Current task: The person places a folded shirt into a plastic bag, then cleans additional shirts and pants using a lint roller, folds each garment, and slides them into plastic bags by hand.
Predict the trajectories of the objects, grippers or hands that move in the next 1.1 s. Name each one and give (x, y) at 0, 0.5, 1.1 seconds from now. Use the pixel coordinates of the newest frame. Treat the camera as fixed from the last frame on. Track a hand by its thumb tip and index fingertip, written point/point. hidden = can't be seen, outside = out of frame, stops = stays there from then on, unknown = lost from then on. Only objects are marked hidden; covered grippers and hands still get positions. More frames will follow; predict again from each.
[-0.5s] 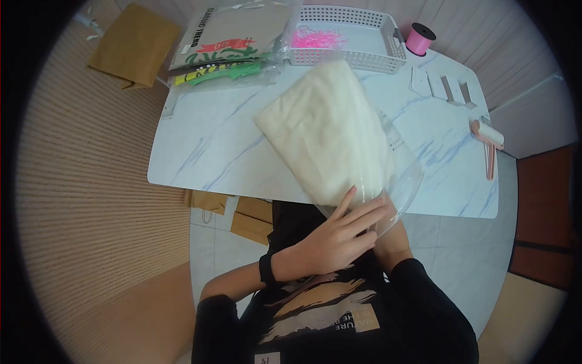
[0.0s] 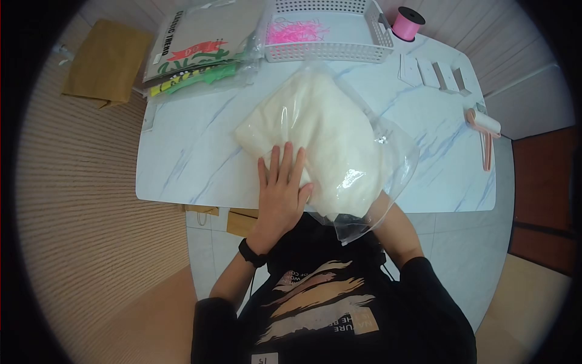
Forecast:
left hand: (309, 185)/(302, 151) (308, 184)/(298, 154) (299, 229)/(304, 226)

